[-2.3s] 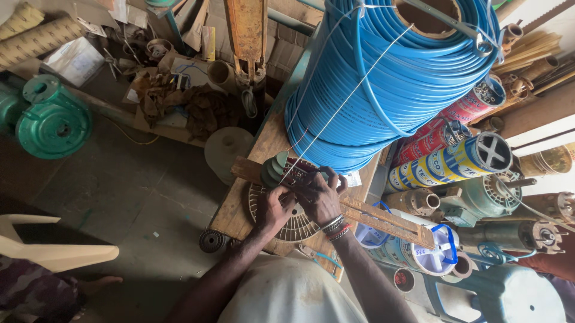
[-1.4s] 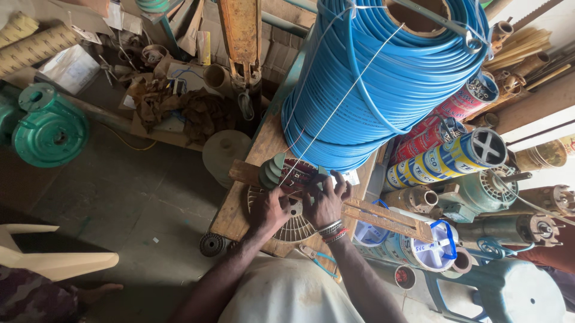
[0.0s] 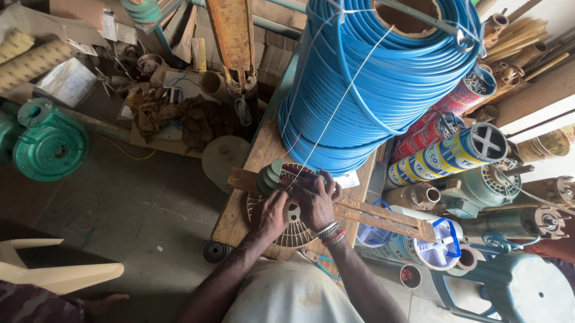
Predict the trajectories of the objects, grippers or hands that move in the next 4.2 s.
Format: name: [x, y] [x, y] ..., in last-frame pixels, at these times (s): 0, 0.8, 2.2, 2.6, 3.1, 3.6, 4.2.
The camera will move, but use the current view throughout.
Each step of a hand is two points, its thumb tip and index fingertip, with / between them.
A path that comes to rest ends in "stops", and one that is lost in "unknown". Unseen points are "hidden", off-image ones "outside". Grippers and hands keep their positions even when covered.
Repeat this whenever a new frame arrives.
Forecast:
blue-handled pliers: [320, 263] [320, 263] [317, 241] [287, 222] [289, 222] [311, 272] [322, 260]
white string: [336, 109] [335, 107] [323, 111] [323, 108] [323, 108] [329, 107] [342, 91]
left hand: [289, 209]/[287, 190] [288, 205]/[286, 196] [283, 193]/[275, 193] [281, 193]/[279, 191] [280, 195]/[278, 194] [241, 151]/[242, 148] unknown
right hand: [298, 200]/[290, 190] [302, 201]/[301, 189] [306, 265]/[301, 252] [289, 236]/[279, 221] [287, 234]/[284, 224] [315, 277]/[312, 273] [326, 280]/[329, 257]

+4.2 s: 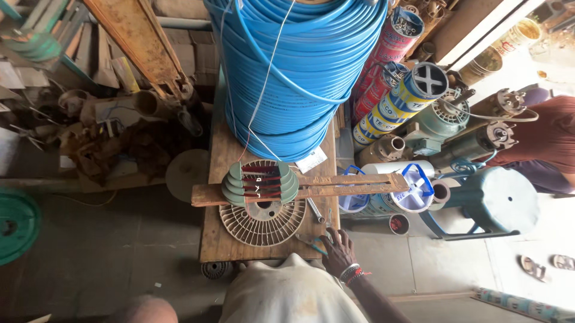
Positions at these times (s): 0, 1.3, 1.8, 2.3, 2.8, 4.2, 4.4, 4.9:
slotted wooden bar with green coil former and copper windings: [295, 188] [295, 188] [301, 191] [303, 186] [303, 189] [307, 191] stops
metal socket wrench: [314, 209] [314, 209] [314, 209] [314, 209] [314, 209] [345, 246] [308, 231] [321, 225]
right hand: [323, 257]/[320, 235] [319, 250]/[318, 229] [330, 205]/[337, 171] [330, 198]/[326, 178] [322, 200]/[325, 176] [333, 241]/[330, 240] [305, 227]/[303, 220] [329, 227]/[324, 218]

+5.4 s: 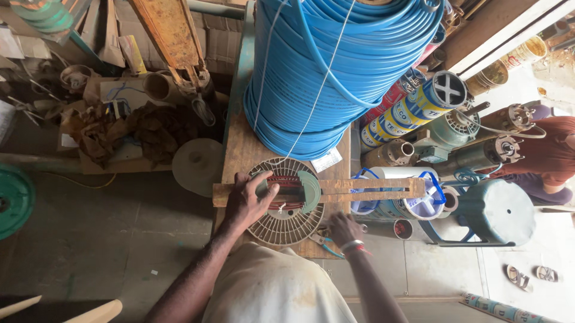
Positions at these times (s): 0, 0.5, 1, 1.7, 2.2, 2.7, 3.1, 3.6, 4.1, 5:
slotted wooden bar with green coil former and copper windings: [317, 191] [317, 193] [317, 178] [309, 182] [306, 182] [306, 180] [303, 168] [295, 158] [296, 155] [284, 186]
left hand: [277, 190]/[269, 172] [270, 199]/[259, 172] [270, 205]/[254, 168] [261, 212]/[244, 179] [257, 203]/[230, 179] [284, 220]/[279, 210] [273, 211]/[269, 203] [263, 208]/[255, 201] [246, 173]/[210, 156] [230, 176]/[227, 155]
right hand: [329, 225]/[329, 220] [338, 212]/[343, 185] [335, 186]/[344, 165] [329, 190]/[331, 164] [324, 193]/[323, 157] [321, 191]/[321, 164] [315, 174]/[315, 150] [307, 163]/[309, 138] [312, 164]/[311, 142] [326, 230]/[334, 216]

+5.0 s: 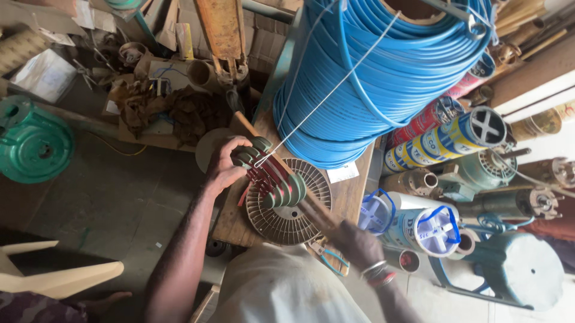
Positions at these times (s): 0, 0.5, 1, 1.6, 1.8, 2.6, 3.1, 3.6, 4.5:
slotted wooden bar with green coil former and copper windings: [296, 187] [307, 210] [302, 183] [306, 189] stops
white string: [329, 92] [329, 92] [329, 92] [329, 92] [329, 92] [228, 104] [135, 52] [324, 55] [316, 70]
left hand: [248, 168]/[250, 148] [258, 174]/[267, 154] [261, 168]/[269, 147] [267, 169]/[270, 135] [250, 165]/[249, 151] [237, 172]/[233, 135] [143, 105]/[125, 65] [295, 126]/[313, 104] [289, 194]/[294, 170]
right hand: [330, 243]/[342, 230] [322, 260]/[334, 254] [330, 252]/[336, 228] [329, 249]/[339, 216] [334, 237]/[348, 208] [259, 277]/[252, 266] [383, 266]/[376, 255] [363, 251]/[358, 236] [322, 221]/[326, 213]

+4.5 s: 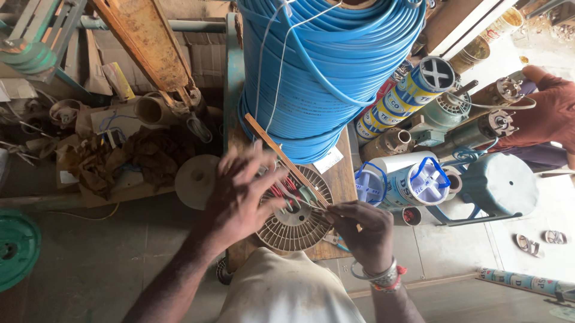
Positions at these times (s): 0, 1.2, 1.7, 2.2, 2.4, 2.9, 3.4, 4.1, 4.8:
slotted wooden bar with green coil former and copper windings: [314, 196] [314, 196] [314, 196] [314, 196] [314, 196] [314, 196] [314, 196] [307, 196] [279, 177]
white string: [279, 85] [267, 89] [274, 88] [278, 85] [279, 85] [275, 90] [280, 88] [279, 81] [284, 71]
left hand: [289, 205]/[286, 181] [264, 180]/[254, 190] [242, 181]/[236, 189] [263, 176]/[256, 184] [263, 179]/[258, 185] [259, 184]/[255, 187] [259, 182]/[257, 182] [260, 178]/[257, 177] [270, 188]/[272, 183]
right hand: [328, 217]/[328, 209] [301, 232]/[298, 220] [256, 256]/[251, 233] [267, 248]/[265, 233] [261, 247]/[256, 215] [249, 212]/[267, 188] [262, 192]/[263, 184] [260, 190]/[260, 187] [280, 195]/[275, 188]

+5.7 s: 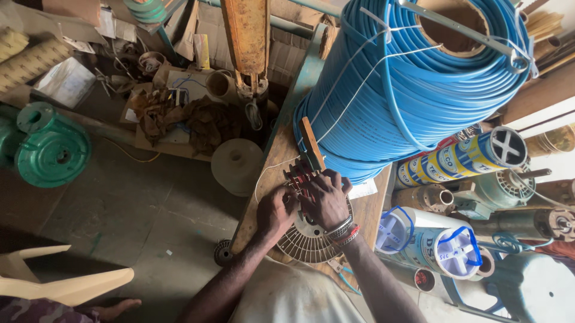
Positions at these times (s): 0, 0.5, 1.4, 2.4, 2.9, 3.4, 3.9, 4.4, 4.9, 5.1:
slotted wooden bar with green coil former and copper windings: [321, 182] [322, 181] [323, 183] [319, 183] [322, 183] [326, 192] [339, 214] [335, 212] stops
blue-handled pliers: [342, 272] [342, 272] [342, 272] [342, 272] [342, 272] [342, 272] [341, 275] [326, 295] [304, 247] [290, 235]
white string: [349, 102] [350, 98] [355, 96] [352, 100] [353, 102] [351, 104] [326, 127] [323, 131] [317, 121] [320, 126]
left hand: [295, 198]/[292, 194] [294, 199]/[290, 192] [298, 196]/[296, 197] [291, 198]/[293, 192] [295, 198]/[293, 192] [293, 199]/[290, 197] [297, 203]/[307, 201] [291, 198]/[302, 198] [286, 192]/[282, 193] [285, 193]/[281, 193]
right hand: [301, 198]/[299, 184] [301, 203]/[296, 189] [309, 207]/[308, 204] [304, 204]/[296, 193] [308, 200]/[306, 195] [330, 206]/[331, 199] [344, 294]/[347, 271] [342, 303]/[334, 289] [305, 275]/[297, 249] [296, 257]/[283, 230]

